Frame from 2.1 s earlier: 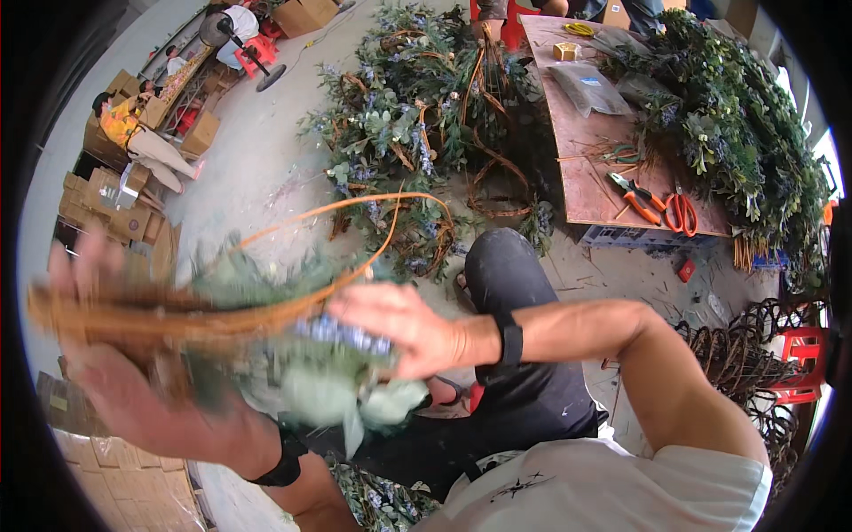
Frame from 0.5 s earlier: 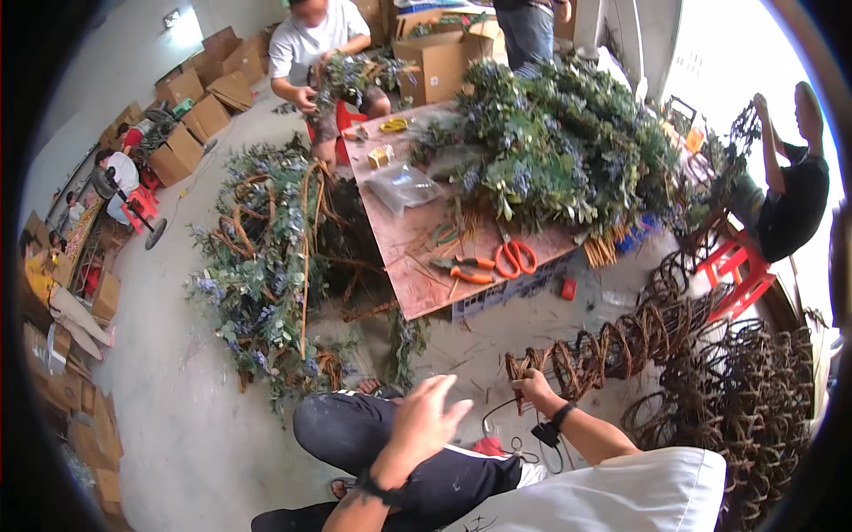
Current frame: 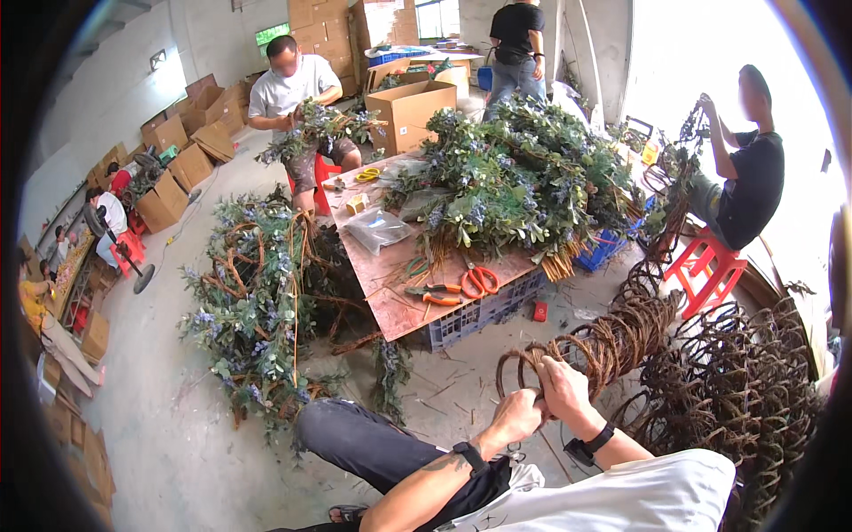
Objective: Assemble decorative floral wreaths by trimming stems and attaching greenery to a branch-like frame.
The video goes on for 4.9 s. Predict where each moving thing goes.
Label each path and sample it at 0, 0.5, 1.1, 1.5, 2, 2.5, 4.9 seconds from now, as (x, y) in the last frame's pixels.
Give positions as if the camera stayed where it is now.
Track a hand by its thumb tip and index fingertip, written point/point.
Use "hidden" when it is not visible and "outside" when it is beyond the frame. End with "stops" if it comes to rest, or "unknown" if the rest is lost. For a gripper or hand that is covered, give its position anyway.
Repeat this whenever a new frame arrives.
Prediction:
spiral rattan frame: (546, 372) (554, 384) (491, 378) (368, 413) (322, 421) (252, 486) (318, 493)
left hand: (545, 402)/(540, 403) (549, 389)/(562, 389) (450, 396)/(452, 419) (215, 495)/(243, 500) (257, 511)/(251, 510) (243, 466)/(234, 452) outside
right hand: (540, 368)/(544, 364) (560, 368)/(564, 359) (625, 359)/(630, 352) (557, 348)/(544, 346) (375, 360)/(331, 341) (261, 468)/(255, 456) unknown

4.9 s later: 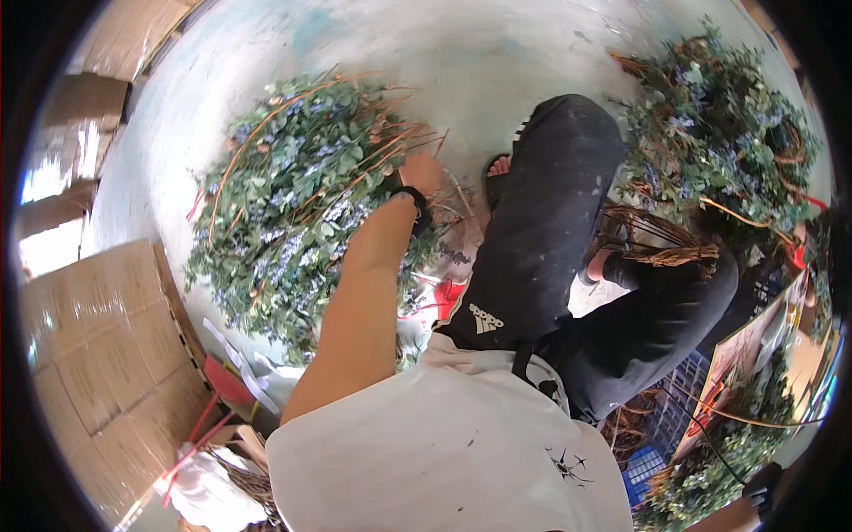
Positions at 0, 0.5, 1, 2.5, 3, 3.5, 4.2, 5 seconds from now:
bunch of leafy stems with blue berries: (339, 193) (371, 136) hidden (779, 321) (760, 346) (718, 343) (762, 379) (762, 359)
black-framed eyeglasses: hidden hidden hidden hidden hidden (746, 450) (778, 388) (774, 387)
left hand: (439, 166)/(431, 166) outside unknown

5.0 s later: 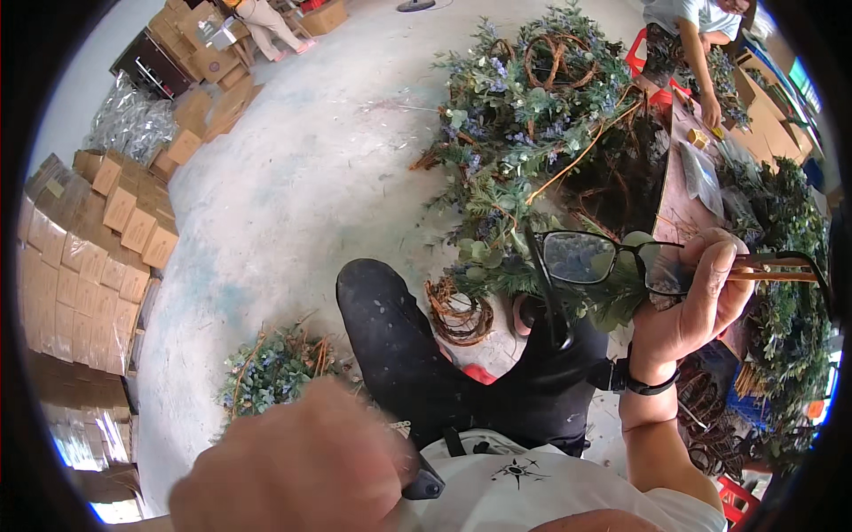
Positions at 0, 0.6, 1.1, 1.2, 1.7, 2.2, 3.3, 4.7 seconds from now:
bunch of leafy stems with blue berries: (559, 273) (584, 270) (577, 283) (575, 273) (572, 269) (574, 249) (557, 253) (599, 342)
black-framed eyeglasses: (626, 259) (632, 267) (625, 271) (626, 264) (625, 300) (639, 273) (575, 220) hidden
left hand: outside/(246, 468) (358, 486)/(384, 382) (363, 477)/(384, 359) (369, 475)/(388, 358) (256, 308)/(266, 138) (264, 270)/(243, 157) (492, 235)/(496, 202) unknown
right hand: (729, 248)/(710, 253) (738, 264)/(717, 261) (729, 268)/(712, 262) (731, 265)/(714, 260) (677, 284)/(704, 266) (699, 264)/(712, 246) (636, 207)/(628, 191) (729, 391)/(741, 337)

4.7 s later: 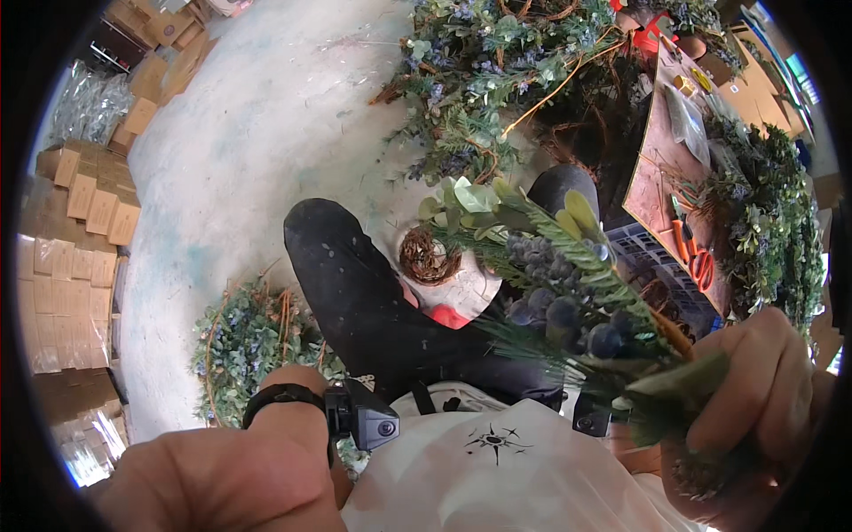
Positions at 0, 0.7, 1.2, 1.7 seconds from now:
spiral rattan frame: (430, 254) (420, 251) (405, 227) (387, 256)
bunch of leafy stems with blue berries: (579, 293) (533, 228) (476, 189) (434, 231)
right hand: (744, 376)/(765, 309) (690, 176)/(615, 137) (556, 150)/(524, 122) (391, 237)/(387, 229)

